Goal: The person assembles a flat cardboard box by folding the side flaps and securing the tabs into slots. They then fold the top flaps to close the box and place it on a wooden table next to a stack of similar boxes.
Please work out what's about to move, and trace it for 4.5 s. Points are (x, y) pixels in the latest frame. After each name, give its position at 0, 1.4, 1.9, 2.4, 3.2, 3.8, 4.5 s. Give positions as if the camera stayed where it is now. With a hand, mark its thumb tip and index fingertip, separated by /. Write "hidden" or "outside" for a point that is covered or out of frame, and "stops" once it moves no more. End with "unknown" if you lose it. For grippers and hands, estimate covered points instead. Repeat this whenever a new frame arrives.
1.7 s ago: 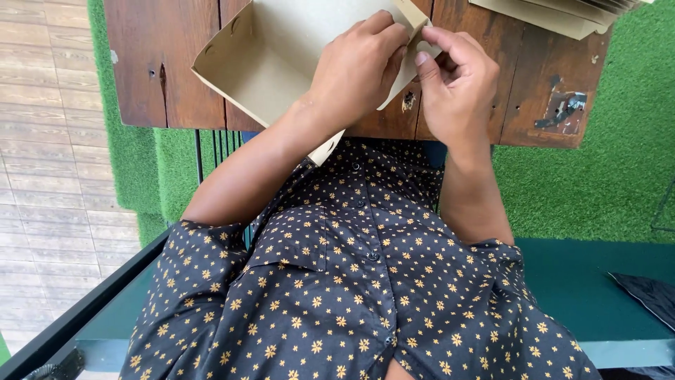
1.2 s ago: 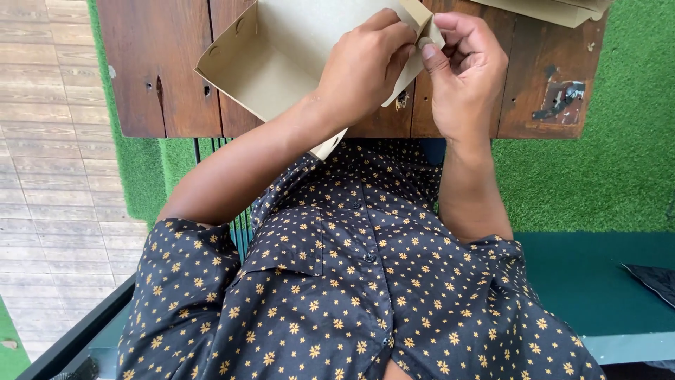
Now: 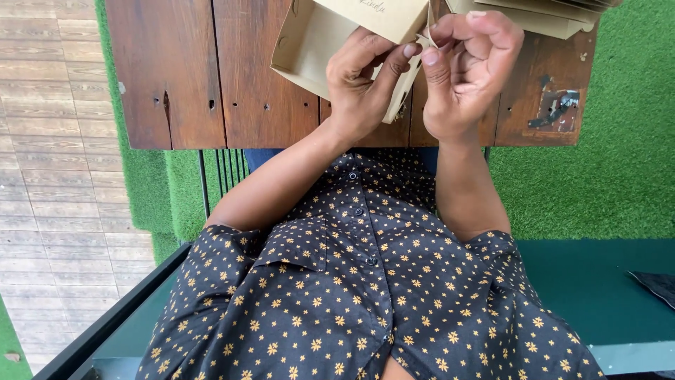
kraft cardboard clamshell box: (343, 32) (354, 113) (362, 109) (375, 106) (384, 31) (422, 49) (419, 58)
left hand: (411, 47)/(410, 51) outside (394, 11)/(404, 20) (420, 10)/(428, 11) (361, 112)/(348, 87) (347, 118)/(327, 83) (340, 110)/(312, 75)
right hand: (431, 53)/(474, 24) (453, 29)/(477, 15) (417, 32)/(438, 21) (434, 13)/(437, 11) (379, 86)/(400, 58) (355, 101)/(396, 48) (348, 109)/(391, 64)

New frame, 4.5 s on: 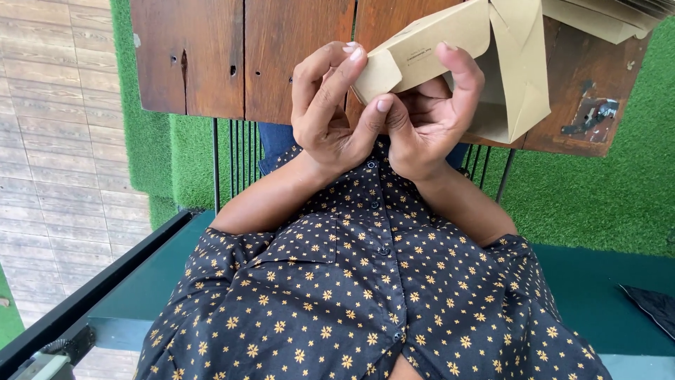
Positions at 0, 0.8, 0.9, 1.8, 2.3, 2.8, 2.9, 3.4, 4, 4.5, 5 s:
kraft cardboard clamshell box: (480, 53) (481, 62) (474, 65) (471, 60) (471, 64) (473, 63) (473, 62) (480, 63) (495, 48) (488, 41) (488, 54)
left hand: (382, 100)/(359, 57) (353, 86)/(347, 64) (342, 82)/(343, 67) (334, 64)/(306, 47) (335, 49)/(330, 42) (337, 52)/(336, 43) (336, 52)/(338, 43) (366, 59)/(362, 43) (393, 76)/(383, 44) (392, 81)/(377, 52) (381, 92)/(362, 62)
right hand: (388, 99)/(443, 55) (377, 82)/(416, 60) (374, 76)/(395, 61) (369, 58)/(385, 57) (369, 67)/(395, 59) (373, 64)/(384, 48) (375, 63)/(383, 48) (385, 67)/(388, 55) (394, 79)/(431, 49) (397, 83)/(446, 54) (392, 93)/(469, 58)

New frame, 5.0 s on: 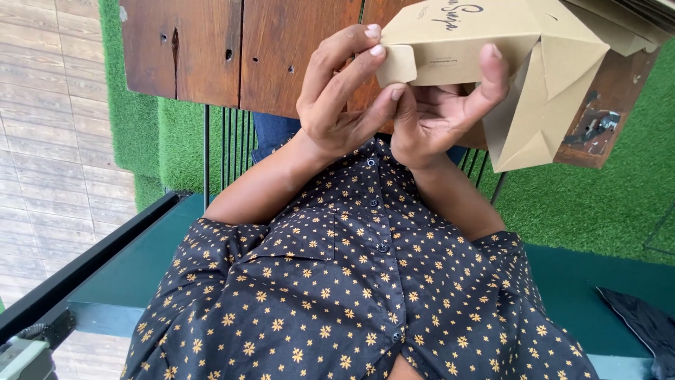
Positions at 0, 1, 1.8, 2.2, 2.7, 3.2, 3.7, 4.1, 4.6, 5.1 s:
kraft cardboard clamshell box: (512, 53) (509, 82) (514, 73) (525, 90) (498, 131) (489, 139) (502, 115) (523, 70) (532, 78) (451, 32)
left hand: (395, 84)/(379, 50) (383, 99)/(372, 74) (391, 94)/(382, 81) (386, 97)/(379, 77) (367, 86)/(374, 62) (364, 82)/(370, 64) (377, 80)/(379, 63) (379, 76)/(378, 58) (388, 85)/(398, 47) (427, 104)/(426, 66)
right hand: (404, 85)/(489, 55) (398, 103)/(479, 75) (406, 95)/(495, 74) (403, 97)/(489, 73) (415, 86)/(434, 62) (434, 68)/(417, 55) (393, 87)/(436, 64) (402, 91)/(457, 65) (406, 96)/(487, 49) (476, 93)/(473, 38)

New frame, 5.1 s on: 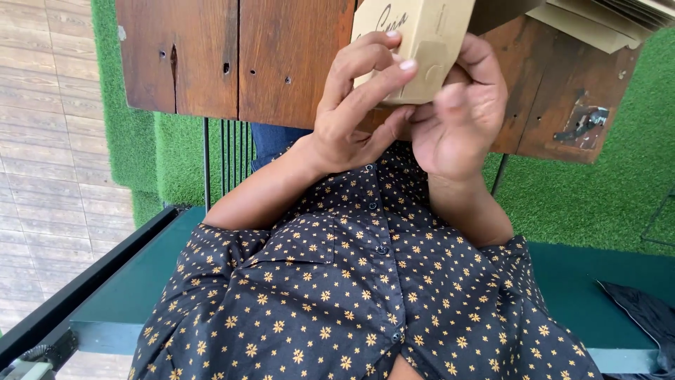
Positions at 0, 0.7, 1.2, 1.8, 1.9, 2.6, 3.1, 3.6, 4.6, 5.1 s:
kraft cardboard clamshell box: (427, 37) (402, 70) (411, 39) (403, 16) (394, 17) (334, 41) (324, 39) (366, 34) stops
left hand: (409, 105)/(405, 69) (402, 102)/(415, 26) (420, 106)/(400, 54) (427, 115)/(383, 80) (424, 113)/(377, 89) (390, 102)/(395, 107) (376, 103)/(367, 125) outside (360, 50)/outside (362, 45)/outside
right hand: (454, 93)/(450, 41) (414, 113)/(431, 46) (430, 90)/(434, 69) (427, 109)/(485, 33) (418, 120)/(487, 42) (448, 69)/(456, 72) (438, 29)/outside (457, 19)/outside (405, 59)/outside (372, 72)/outside

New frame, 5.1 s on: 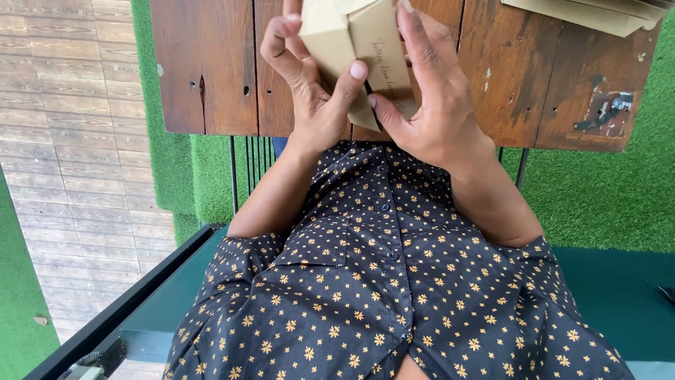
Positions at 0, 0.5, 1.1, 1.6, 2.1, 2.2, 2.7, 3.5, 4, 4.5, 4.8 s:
kraft cardboard clamshell box: (359, 53) (354, 53) (367, 49) (360, 60) (367, 62) (367, 50) (373, 47) (367, 34) (364, 46) (385, 65) (390, 58)
left hand: (357, 63)/(296, 29) (360, 59)/(305, 11) (378, 47)/outside (334, 32)/outside (330, 40)/(284, 3) (352, 72)/(321, 21) (363, 71)/(358, 49) (348, 77)/(338, 84) (366, 40)/(392, 9) (428, 18)/outside (399, 18)/outside
right hand: (368, 86)/(409, 13) (372, 84)/(397, 17) (399, 63)/(411, 5) (376, 83)/(386, 26) (377, 111)/(389, 23) (380, 93)/(389, 24) (368, 75)/(388, 18) (415, 35)/outside (419, 55)/(439, 39) (446, 25)/(447, 34) (452, 24)/(449, 28)

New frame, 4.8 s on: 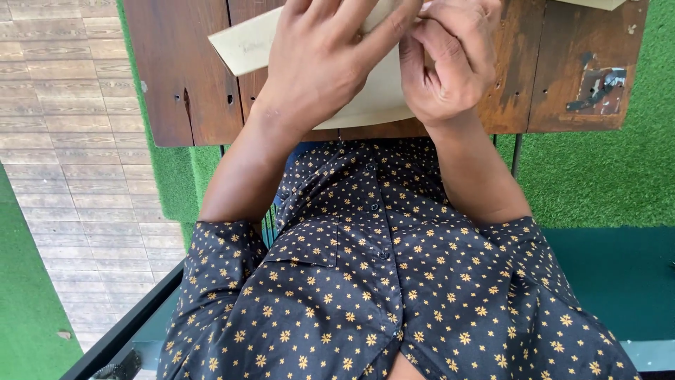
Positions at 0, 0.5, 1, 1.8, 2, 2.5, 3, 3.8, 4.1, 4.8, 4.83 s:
kraft cardboard clamshell box: (353, 58) (359, 68) (376, 56) (418, 24) (419, 27) (421, 33) (421, 36) (420, 39) (420, 41) stops
left hand: (359, 16)/outside (375, 6)/outside outside (332, 86)/(319, 75) (338, 87)/(320, 78) (335, 96)/(315, 81) (336, 104)/(315, 84) (326, 76)/(321, 64) (321, 71)/(318, 66) (321, 62)/(317, 60) (321, 60)/(318, 57)
right hand: (410, 18)/(408, 22) (411, 20)/(400, 35) (417, 22)/(414, 23) (350, 71)/(363, 38) (348, 73)/(362, 38) (340, 72)/(352, 37) (339, 76)/(354, 38) (333, 65)/(372, 22) (331, 65)/(370, 20) (329, 64)/(375, 27) (329, 63)/(376, 28)

